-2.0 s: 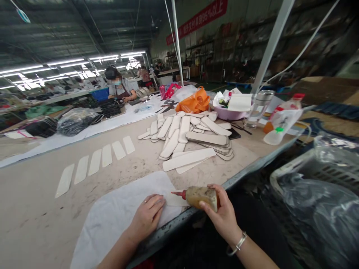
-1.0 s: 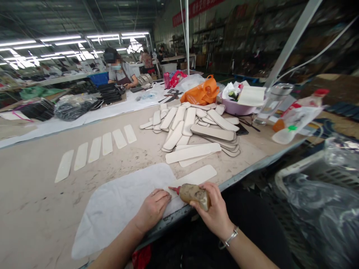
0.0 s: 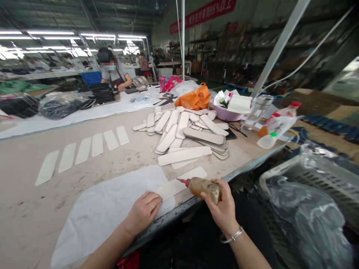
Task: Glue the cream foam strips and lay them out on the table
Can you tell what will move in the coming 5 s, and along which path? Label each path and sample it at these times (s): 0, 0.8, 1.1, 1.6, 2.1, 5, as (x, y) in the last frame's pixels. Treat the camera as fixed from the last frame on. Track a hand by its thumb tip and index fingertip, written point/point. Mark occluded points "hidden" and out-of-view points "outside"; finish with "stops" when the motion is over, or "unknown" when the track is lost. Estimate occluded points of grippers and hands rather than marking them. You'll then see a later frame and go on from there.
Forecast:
glue bottle with red nozzle: (204, 189) (197, 198) (224, 188) (198, 193) (227, 180) hidden
cream foam strip: (179, 184) (181, 184) (183, 184) (184, 183) (185, 182) outside
left hand: (158, 203)/(163, 202) (158, 204)/(163, 202) (159, 203)/(163, 202) (160, 202)/(163, 201) (159, 202)/(163, 201) (14, 204)/(14, 207)
right hand: (205, 191)/(213, 182) (198, 201)/(204, 189) (224, 190)/(231, 182) (200, 196)/(206, 185) (227, 182)/(236, 175) unknown

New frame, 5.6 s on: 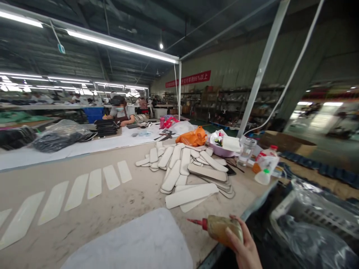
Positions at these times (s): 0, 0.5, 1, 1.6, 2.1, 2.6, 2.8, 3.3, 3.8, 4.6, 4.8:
glue bottle with red nozzle: (223, 229) (229, 230) (240, 230) (244, 233) (220, 244) (202, 255) (211, 243) (230, 225) (204, 252) (236, 233) (233, 233)
cream foam strip: (192, 195) (192, 195) (195, 193) (191, 218) (192, 234) (192, 230) (191, 234) (192, 234) (194, 230) (193, 233) (193, 234)
right hand: (229, 232)/(231, 217) (236, 230)/(237, 218) (248, 231)/(247, 219) (252, 233)/(250, 220) (224, 248)/(227, 229) (203, 262)/(207, 241) (212, 248)/(216, 232) (230, 228)/(235, 217) (204, 260)/(208, 238) (236, 236)/(240, 224) (233, 238)/(238, 225)

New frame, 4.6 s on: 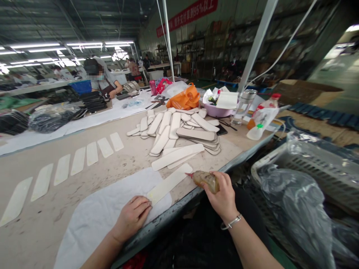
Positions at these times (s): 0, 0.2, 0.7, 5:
cream foam strip: (169, 183) (169, 183) (169, 183) outside
left hand: (148, 208)/(153, 205) (148, 207)/(152, 205) (149, 206)/(153, 205) outside
right hand: (205, 183)/(210, 174) (201, 184)/(207, 175) (197, 184)/(201, 174) unknown

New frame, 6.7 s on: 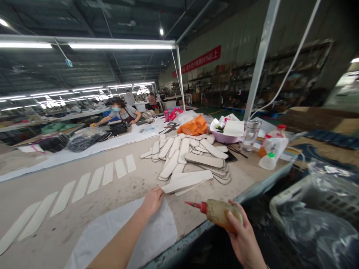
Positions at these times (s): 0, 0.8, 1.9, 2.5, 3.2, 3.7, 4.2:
glue bottle with red nozzle: (223, 214) (220, 219) (179, 227) (211, 207) (180, 228) (204, 220) (198, 219)
cream foam strip: (187, 181) (173, 212) (174, 211) (175, 214) stops
left hand: (163, 194)/(165, 196) (155, 233)/(160, 233) (155, 241)/(160, 239) (155, 240)/(159, 239) stops
right hand: (229, 213)/(231, 202) (223, 217)/(224, 205) (181, 232)/(185, 218) (211, 209)/(217, 200) (181, 232)/(185, 216) (205, 222)/(209, 210) (199, 222)/(204, 210)

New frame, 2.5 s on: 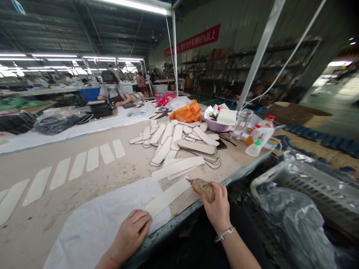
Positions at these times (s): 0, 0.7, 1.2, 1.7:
glue bottle with red nozzle: (203, 189) (174, 209) (197, 201) (191, 201)
right hand: (203, 191)/(209, 183) (175, 213)/(179, 199) (198, 202)/(202, 192) (192, 203)/(197, 192)

